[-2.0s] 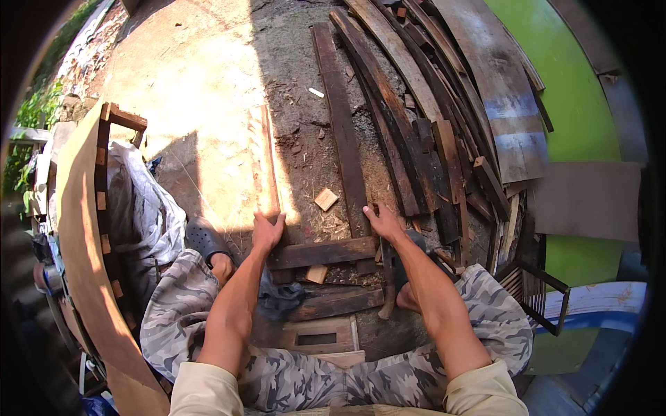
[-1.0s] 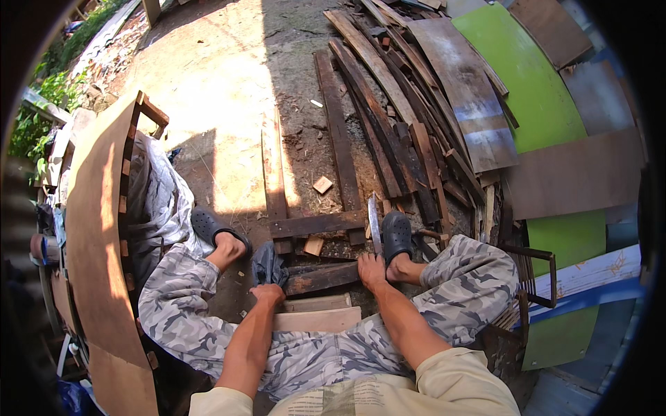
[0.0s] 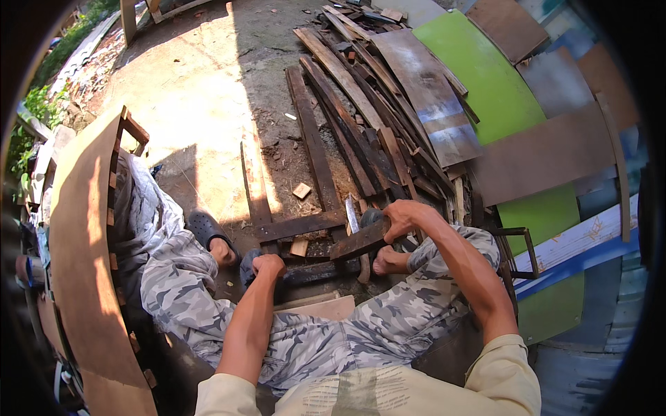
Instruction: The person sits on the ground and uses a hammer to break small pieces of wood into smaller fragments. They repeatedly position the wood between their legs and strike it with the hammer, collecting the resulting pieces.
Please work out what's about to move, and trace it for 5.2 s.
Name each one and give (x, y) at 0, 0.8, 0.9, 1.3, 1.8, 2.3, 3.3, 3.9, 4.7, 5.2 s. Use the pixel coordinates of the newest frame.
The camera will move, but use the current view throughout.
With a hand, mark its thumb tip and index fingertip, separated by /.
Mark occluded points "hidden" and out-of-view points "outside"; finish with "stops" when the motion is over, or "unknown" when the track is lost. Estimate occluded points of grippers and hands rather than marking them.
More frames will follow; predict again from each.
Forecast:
short dark wooden plank: (361, 240) (337, 159) (323, 157) (330, 152) (359, 190) stops
machete with curved wooden handle: (354, 224) (354, 224) (354, 224) (354, 224) (354, 224) (358, 229) (367, 226) stops
small light wood block: (300, 246) (300, 246) (300, 246) (300, 246) (300, 246) (300, 245) (320, 258) stops
narrow black bar: (315, 272) (315, 272) (315, 272) (315, 272) (315, 272) (315, 272) (329, 267) (322, 272) (323, 279) (323, 279)
left hand: (280, 269)/(272, 268) (305, 256)/(296, 262) (307, 261)/(297, 266) (312, 265)/(302, 268) (310, 281)/(299, 277) (306, 265)/(296, 254) (314, 282)/(305, 285) (291, 276)/(287, 279) (289, 257)/(288, 264) (291, 239)/(291, 244)
right hand: (391, 241)/(395, 226) (356, 190)/(370, 182) (343, 191)/(356, 178) (345, 189)/(361, 181) (377, 228)/(388, 213) (352, 268)/(364, 260) (352, 265)/(353, 246) (350, 287)/(355, 265) (358, 267)/(356, 248) (345, 253)/(354, 231)

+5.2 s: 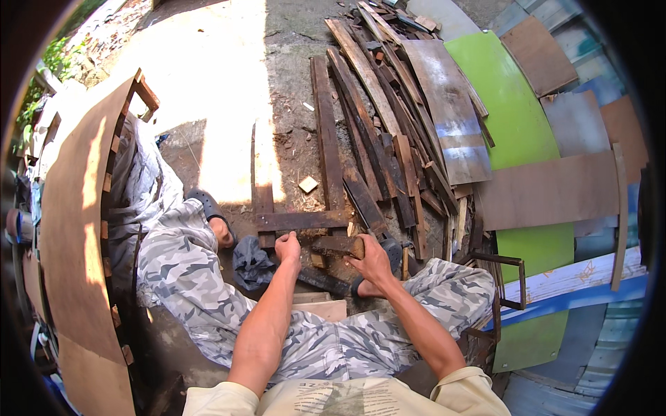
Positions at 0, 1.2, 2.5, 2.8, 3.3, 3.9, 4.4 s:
thick dark wooden beam: (338, 246) (382, 198) (371, 205) (345, 196) (319, 206) (310, 218) (314, 219)
left hand: (292, 232)/(291, 237) (272, 184)/(295, 193) (292, 185)/(297, 197) (316, 176)/(278, 171) (320, 197)/(287, 184) (330, 227)/(284, 195) (328, 224)/(290, 195)
right hand: (347, 257)/(359, 236) (455, 182)/(441, 181) (423, 203)/(416, 235) (398, 207)/(389, 235) (342, 207)/(340, 195) (336, 221)/(336, 211) (331, 222)/(334, 216)

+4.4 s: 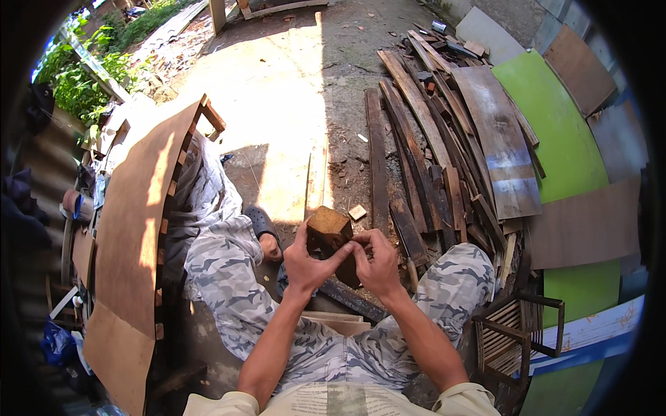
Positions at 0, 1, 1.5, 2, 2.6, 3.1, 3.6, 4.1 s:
thick dark wooden beam: (333, 239) (348, 257) (352, 259) (356, 275) (349, 269) stops
left hand: (348, 245)/(318, 216) (341, 245)/(345, 231) (348, 250)/(349, 237) (349, 253)/(361, 256) (340, 245)/(345, 250) (344, 255)/(347, 257) stops
right hand: (353, 244)/(357, 239) (354, 266)/(361, 249) (358, 273)/(362, 263) (365, 285)/(367, 269) (359, 270)/(350, 278) (359, 265)/(351, 281) (358, 266)/(356, 274) (358, 266)/(357, 275)

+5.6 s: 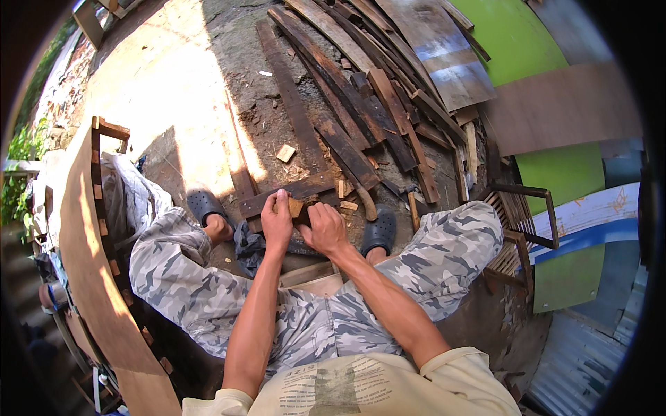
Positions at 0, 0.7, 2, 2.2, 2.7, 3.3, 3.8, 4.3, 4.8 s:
claw hammer with wooden handle: (413, 209) (411, 200) (346, 215) (322, 240) (327, 224) (329, 217) (310, 242) (340, 229) (328, 228)
left hand: (281, 191)/(287, 197) (270, 184)/(281, 191) (274, 196)/(279, 204) (268, 196)/(274, 204) (258, 194)/(268, 202) (259, 189)/(269, 197) (251, 188)/(264, 196) (241, 181)/(251, 182) (272, 177)/(275, 182)
right hand: (303, 227)/(311, 217) (401, 207)/(410, 204) (337, 230)/(345, 223) (323, 248)/(331, 237) (323, 237)/(325, 235) (327, 228)/(328, 231) (310, 246)/(310, 249) (329, 233)/(332, 235) (327, 246)/(331, 222)

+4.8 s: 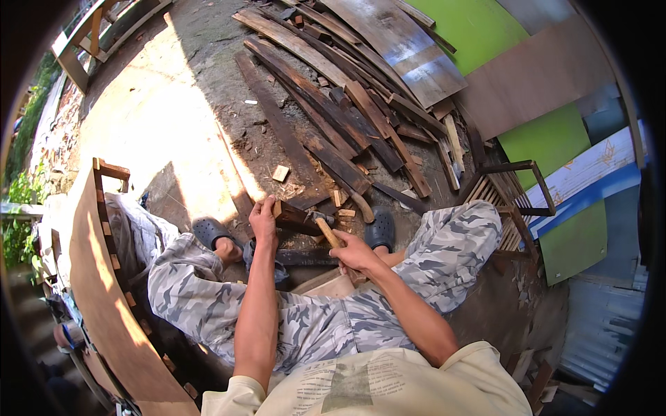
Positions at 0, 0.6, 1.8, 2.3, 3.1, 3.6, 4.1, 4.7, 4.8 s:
thick dark wooden beam: (296, 218) (309, 224) (336, 204) (304, 211) (298, 214) (294, 213) (292, 213) stops
claw hammer with wooden handle: (329, 234) (334, 232) (394, 214) (340, 193) (322, 219) (318, 218) (313, 217) (318, 214) (316, 205)
left hand: (271, 195)/(274, 200) (299, 198)/(298, 206) (342, 193)/(335, 195) (277, 183)/(283, 184) (261, 192)/(268, 191) (258, 193)/(266, 191) (257, 193)/(266, 191) (253, 195)/(264, 192) (252, 195)/(262, 192)
right hand: (330, 251)/(331, 230) (336, 246)/(332, 241) (386, 222)/(386, 224) (339, 231)/(347, 219) (324, 234)/(334, 242) (323, 235)/(330, 242) (320, 232)/(327, 238) (323, 232)/(327, 235) (322, 224)/(325, 226)

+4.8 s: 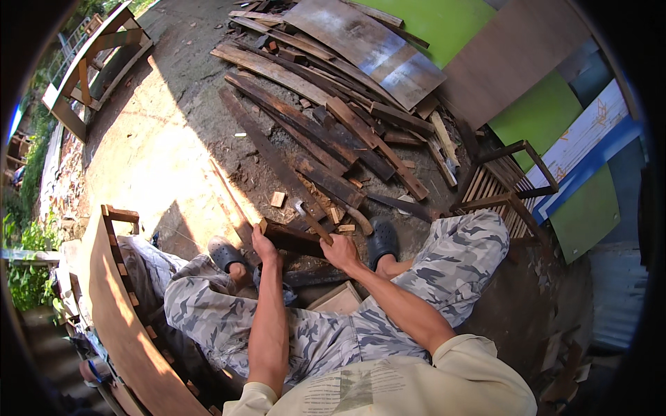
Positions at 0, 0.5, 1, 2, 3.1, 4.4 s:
thick dark wooden beam: (292, 238) (302, 235) (304, 233) (300, 236) (296, 253) (316, 245)
claw hammer with wooden handle: (315, 225) (325, 225) (331, 225) (329, 233) (305, 224) (333, 201)
left hand: (256, 223)/(266, 219) (268, 217)/(273, 213) (270, 212)/(279, 211) (262, 218)/(270, 214) (258, 246)/(267, 243) (313, 229)/(294, 221)
right hand: (324, 241)/(328, 244) (327, 241)/(332, 245) (333, 242)/(338, 247) (330, 249)/(338, 257) (307, 240)/(319, 244) (320, 225)/(322, 220)

